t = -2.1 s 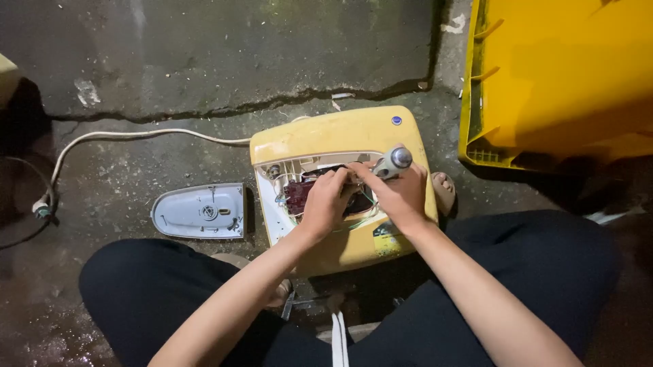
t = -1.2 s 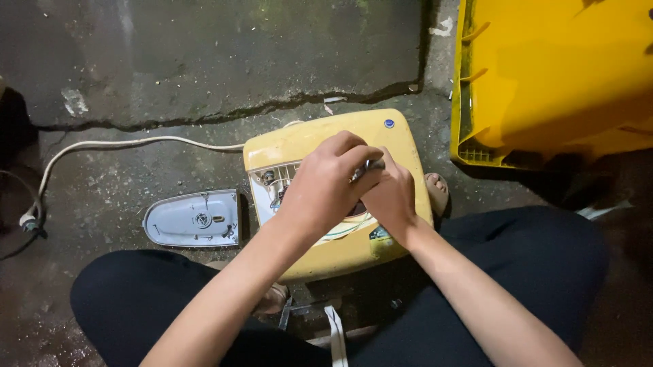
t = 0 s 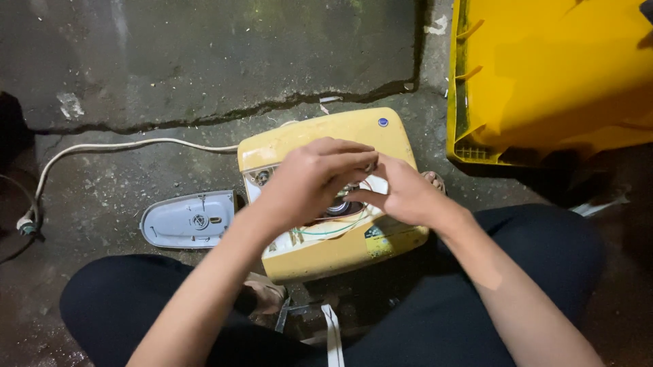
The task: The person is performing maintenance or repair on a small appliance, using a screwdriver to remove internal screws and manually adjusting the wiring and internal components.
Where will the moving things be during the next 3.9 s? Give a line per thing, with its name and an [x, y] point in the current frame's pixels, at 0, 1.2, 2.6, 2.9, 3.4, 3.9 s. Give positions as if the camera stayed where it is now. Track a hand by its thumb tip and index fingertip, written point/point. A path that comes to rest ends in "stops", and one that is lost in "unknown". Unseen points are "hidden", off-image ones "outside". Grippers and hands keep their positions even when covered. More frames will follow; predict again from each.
grey and black handled screwdriver: [365, 168] [347, 181] [371, 176] [363, 171] [359, 175] [360, 179]
left hand: [361, 172]/[374, 160] [367, 187]/[372, 168] [366, 182]/[387, 163] [368, 177]/[370, 164] [371, 189]/[376, 163] [361, 191]/[388, 165]
right hand: [350, 198]/[352, 185] [353, 193]/[368, 177] [363, 187]/[365, 186] [360, 193]/[363, 176] [352, 189]/[366, 175] [361, 185]/[359, 175]

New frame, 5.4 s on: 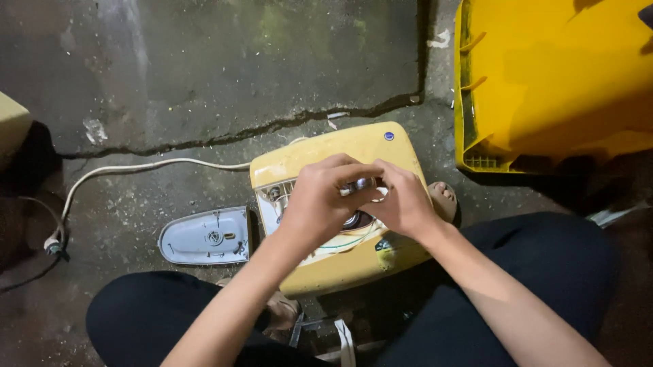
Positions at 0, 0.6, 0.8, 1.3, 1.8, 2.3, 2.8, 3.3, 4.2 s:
left hand: [376, 194]/[382, 174] [370, 194]/[375, 174] [372, 206]/[388, 194] [364, 194]/[375, 183] [377, 203]/[382, 182] [359, 198]/[388, 185] [357, 196]/[370, 189] [372, 184]/[366, 163] [365, 197]/[370, 180]
right hand: [352, 204]/[369, 191] [360, 203]/[373, 198] [350, 210]/[358, 208] [356, 205]/[370, 195] [349, 208]/[362, 190] [361, 206]/[368, 203] [357, 205]/[351, 196] [356, 197]/[373, 184] [357, 208]/[352, 198]

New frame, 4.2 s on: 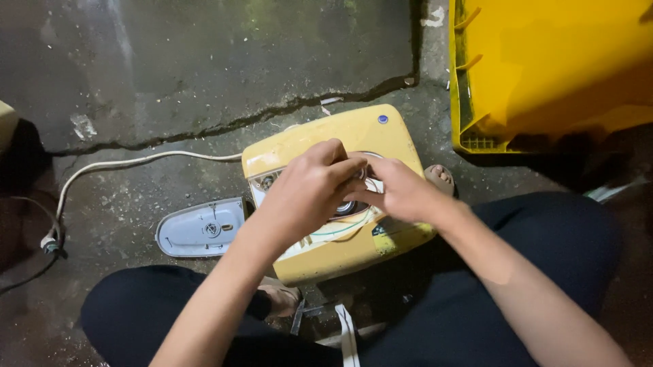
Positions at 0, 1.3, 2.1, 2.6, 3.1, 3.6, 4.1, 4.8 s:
grey and black handled screwdriver: [358, 173] hidden [345, 162] [331, 159] [341, 169] [345, 167] [362, 184] [357, 176]
left hand: [358, 183]/[363, 165] [359, 191]/[382, 182] [369, 168]/[363, 136] [353, 165]/[345, 132] [363, 174]/[359, 146] [366, 174]/[363, 144] [372, 195]/[383, 167] [369, 193]/[380, 177]
right hand: [351, 195]/[345, 184] [348, 181]/[353, 179] [361, 193]/[368, 196] [365, 199]/[366, 206] [365, 197]/[366, 207] [362, 199]/[363, 202] [361, 190]/[360, 200] [361, 204]/[368, 204]

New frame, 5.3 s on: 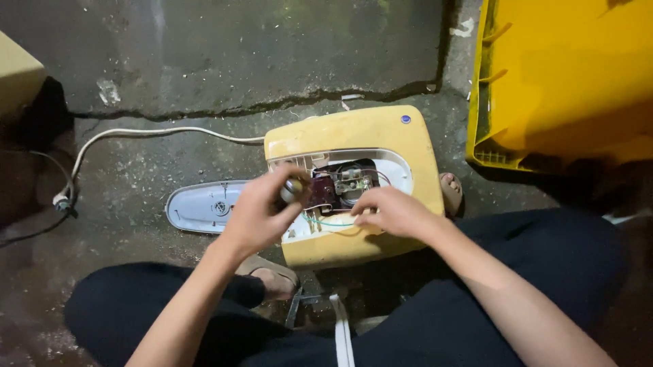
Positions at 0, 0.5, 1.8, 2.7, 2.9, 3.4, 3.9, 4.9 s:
grey and black handled screwdriver: [291, 191] [288, 208] [294, 211] [332, 217] [332, 216] [337, 217] [345, 216] [343, 220]
left hand: [302, 203]/[311, 178] [301, 223]/[293, 206] [315, 219]/[300, 206] [337, 228]/[333, 213] [338, 225]/[333, 212] [342, 226]/[338, 214] [343, 224]/[346, 215] [337, 228]/[344, 219]
right hand: [359, 221]/[357, 218] [354, 232]/[357, 231] [375, 218]/[379, 222] [372, 216]/[377, 217] [374, 217]/[378, 219] [382, 214]/[380, 217] stops

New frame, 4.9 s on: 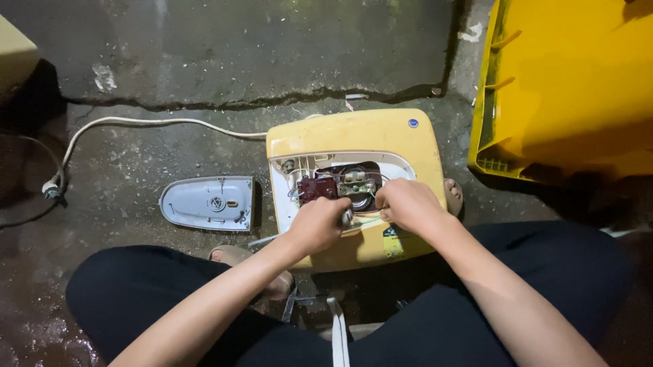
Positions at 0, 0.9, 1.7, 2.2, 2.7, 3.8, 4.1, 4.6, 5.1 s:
grey and black handled screwdriver: [344, 218] [326, 192] [276, 176] [279, 170] [287, 150] [277, 137] [257, 152] [318, 179] [252, 144]
left hand: [338, 226]/[345, 217] [340, 202]/[340, 192] [249, 131]/[260, 136] [235, 128]/[249, 130] [242, 123]/[257, 120] [229, 108]/[256, 118] [268, 124]/[261, 133] [312, 192]/[322, 168] [270, 160]/[264, 133]
right hand: [386, 216]/[384, 212] [370, 221]/[366, 202] [323, 217]/[314, 211] [330, 208]/[324, 208] [348, 172]/[339, 172] [363, 166]/[360, 161] [387, 182]/[383, 174] [370, 177]/[354, 169] [367, 180]/[349, 167]

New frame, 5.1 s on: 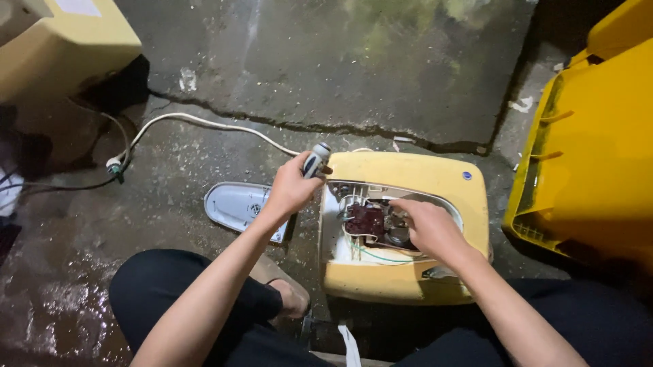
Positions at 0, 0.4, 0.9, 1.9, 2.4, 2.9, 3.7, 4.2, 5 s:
grey and black handled screwdriver: [312, 165] [328, 190] [329, 195] [343, 207] [346, 209] [347, 207] [347, 207] [340, 205] [335, 195]
left hand: [325, 183]/[325, 158] [329, 208]/[332, 190] [345, 214]/[334, 200] [345, 220]/[347, 202] [340, 220]/[344, 205] [339, 217]/[344, 203] [353, 221]/[346, 203] [357, 223]/[348, 198] [355, 207]/[339, 197]
right hand: [410, 222]/[394, 206] [409, 221]/[395, 208] [402, 220]/[393, 205] [387, 223]/[376, 212] [388, 223]/[378, 211] [374, 254]/[368, 243] [359, 264]/[358, 250] stops

